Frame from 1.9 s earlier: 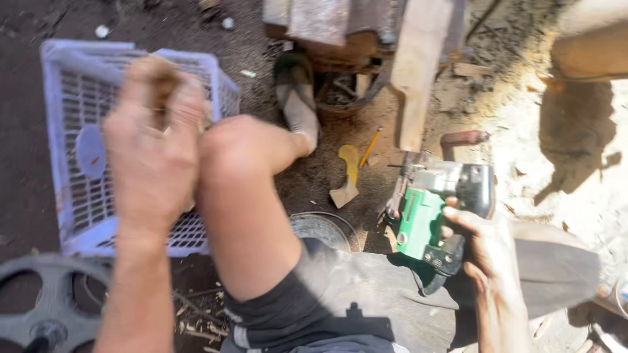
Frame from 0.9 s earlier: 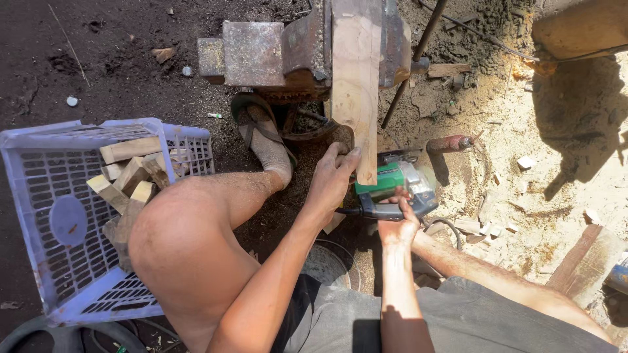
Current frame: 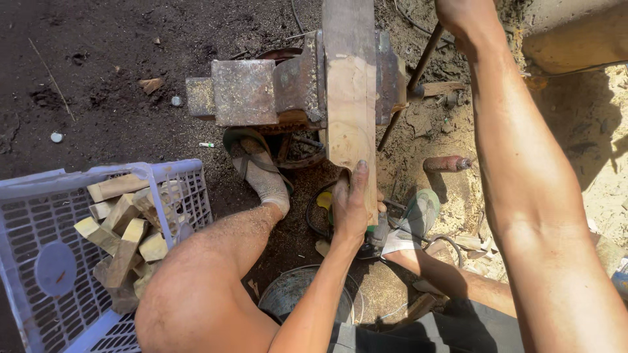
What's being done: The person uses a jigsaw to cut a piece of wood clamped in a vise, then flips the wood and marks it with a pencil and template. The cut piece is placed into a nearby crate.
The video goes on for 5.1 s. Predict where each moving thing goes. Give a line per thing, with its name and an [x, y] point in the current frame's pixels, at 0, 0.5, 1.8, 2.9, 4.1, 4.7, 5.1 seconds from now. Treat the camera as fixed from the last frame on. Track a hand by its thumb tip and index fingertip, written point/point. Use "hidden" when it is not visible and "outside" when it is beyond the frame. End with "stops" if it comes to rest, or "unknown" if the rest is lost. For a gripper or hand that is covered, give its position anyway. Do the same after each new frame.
long wooden plank: [350, 103] [343, 96] [372, 185] [397, 193] [344, 230] [312, 221] [297, 202]
metal vise handle: [412, 83] [422, 58] [420, 105] stops
rusty sliding vise jaw: [390, 78] [382, 78] hidden [376, 117] stops
left hand: [361, 159]/[372, 168] [358, 161]/[365, 172] [374, 289]/[388, 276] [345, 329]/[307, 292] [311, 293]/[320, 260] [279, 253]/[315, 233] [273, 245]/[284, 216]
right hand: outside [485, 8]/[459, 35] [426, 181]/[366, 171] [367, 284]/[368, 230] [376, 251]/[344, 221] [343, 266]/[326, 238] [341, 267]/[317, 254]

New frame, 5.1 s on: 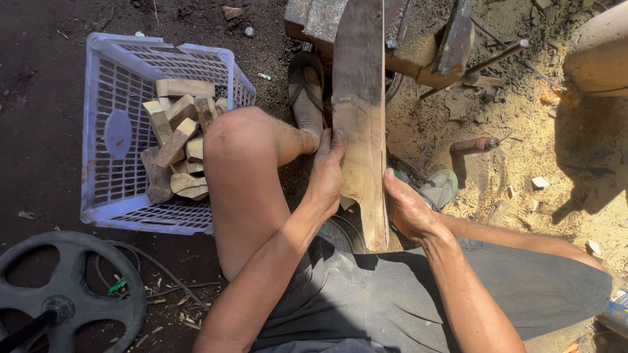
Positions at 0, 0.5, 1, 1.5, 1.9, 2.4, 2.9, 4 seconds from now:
long wooden plank: [359, 118] [371, 126] [399, 159] [407, 129] [414, 127] [402, 122] [408, 105] [412, 93]
left hand: [339, 131]/[346, 124] [351, 132]/[359, 130] [419, 146]/[420, 129] [396, 133]/[377, 122] [382, 147]/[390, 150] [403, 143]/[389, 141] [408, 126]/[391, 126] [408, 114]/[392, 120]
right hand: [391, 172]/[361, 174] [398, 175]/[363, 176] [452, 204]/[463, 136] [409, 173]/[402, 172] [429, 163]/[399, 158] [454, 155]/[422, 152] [431, 108]/[456, 85] [511, 44]/[481, 46]

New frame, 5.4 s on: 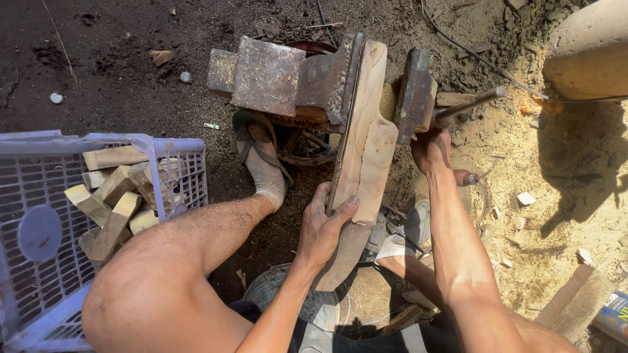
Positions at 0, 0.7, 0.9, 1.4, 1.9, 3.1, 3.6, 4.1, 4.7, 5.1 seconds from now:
long wooden plank: [363, 162] [362, 163] [360, 160] [364, 157] [364, 152] [361, 162] [361, 162] [366, 163] [376, 164] [376, 164]
metal vise handle: [463, 106] [455, 78] [436, 145] [453, 125] [438, 98] [415, 123] [389, 180] hidden hidden hidden
left hand: [356, 199]/[349, 188] [356, 199]/[349, 187] [353, 197]/[347, 185] [357, 194]/[350, 182] [354, 193]/[347, 183] [341, 232]/[337, 220] [316, 217]/[328, 212] [319, 215]/[330, 208] [286, 209]/[301, 207] [321, 222]/[334, 219]
right hand: [438, 114]/[408, 112] [451, 120]/[414, 127] [467, 137]/[432, 134] [497, 112]/[487, 112] [480, 0]/[474, 22] [422, 152]/[403, 172] [410, 177]/[403, 191] [395, 208]/[396, 202] [335, 251]/[336, 245] [322, 243]/[324, 231]

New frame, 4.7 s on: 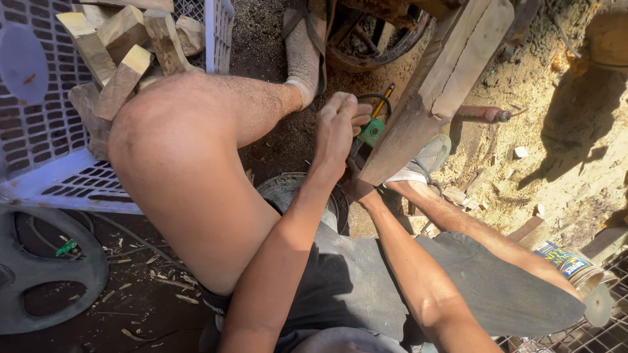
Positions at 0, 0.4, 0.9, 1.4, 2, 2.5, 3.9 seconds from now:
green and black jigsaw: [369, 140] [369, 140] [369, 140] [369, 140] [369, 140] hidden [379, 159]
small wood offcut: [324, 148] [322, 146] [302, 153] [358, 158] [334, 151] [318, 146] [318, 146]
left hand: [352, 93]/[365, 97] [382, 120]/[391, 122] [369, 102]/[380, 113] [335, 94]/[339, 87] [333, 133]/[329, 117] [378, 109]/[365, 106] [385, 92]/[378, 93]
right hand: [342, 173]/[343, 169] [331, 163]/[334, 152] [333, 174]/[330, 170] [368, 178]/[362, 165] [362, 144]/[364, 136] [354, 118]/[369, 101] [333, 146]/[338, 128]

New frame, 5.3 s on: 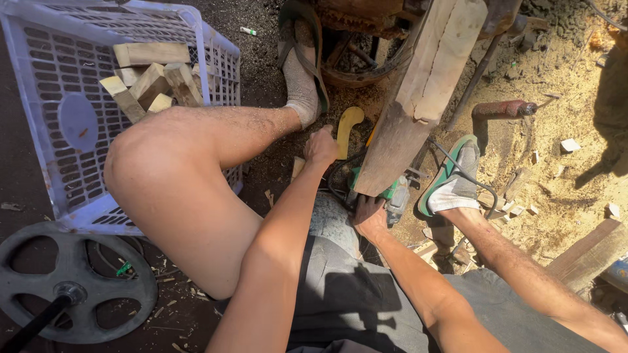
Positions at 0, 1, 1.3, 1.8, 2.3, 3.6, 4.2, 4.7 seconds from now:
green and black jigsaw: [383, 194] [403, 206] stops
yellow curved template: [346, 129] hidden hidden [285, 194] [318, 152] [456, 72] [448, 81] [446, 81]
yellow pencil: [372, 135] [372, 135] [372, 135] [372, 135] [372, 135] hidden [516, 33] [493, 47]
left hand: [333, 140]/[332, 122] [351, 148]/[346, 139] [377, 163]/[361, 155] [322, 161]/[312, 158] [325, 131]/[321, 121] [427, 104]/[434, 98] [447, 67]/[448, 23] [448, 62]/[446, 38]
right hand: [351, 214]/[366, 190] [374, 198]/[378, 191] [396, 206]/[398, 189] [621, 292]/[618, 285] [617, 315]/[597, 306] [457, 121]/[454, 112] [442, 112]/[494, 60] [430, 126]/[474, 75]

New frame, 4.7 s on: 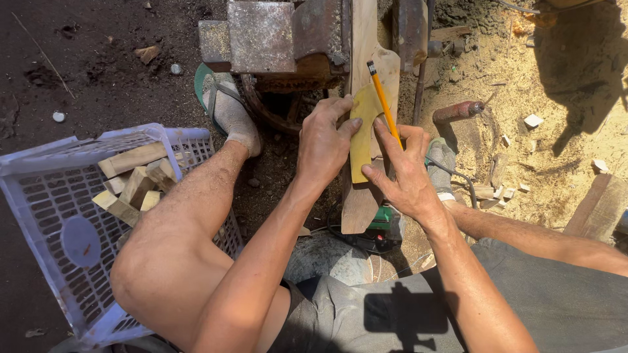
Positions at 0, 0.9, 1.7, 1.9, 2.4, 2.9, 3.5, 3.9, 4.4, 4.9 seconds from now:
yellow pencil: [385, 103] [380, 118] [382, 121] [383, 122] [380, 124] [376, 133] [375, 135] [377, 134] [438, 141] [446, 130]
left hand: [355, 120]/[349, 101] [361, 123]/[347, 88] [362, 126]/[347, 97] [362, 129]/[349, 110] [363, 128]/[348, 108] [364, 124]/[347, 96] [362, 125]/[349, 103] [363, 124]/[351, 100] [363, 123]/[347, 93] [365, 122]/[346, 93]
right hand: [361, 172]/[381, 123] [357, 194]/[375, 135] [353, 196]/[376, 140] [353, 197]/[375, 142] [354, 196]/[375, 144] [357, 190]/[374, 148] [355, 189]/[375, 150] [356, 191]/[378, 148] [450, 135]/[445, 125] [447, 116]/[466, 91]

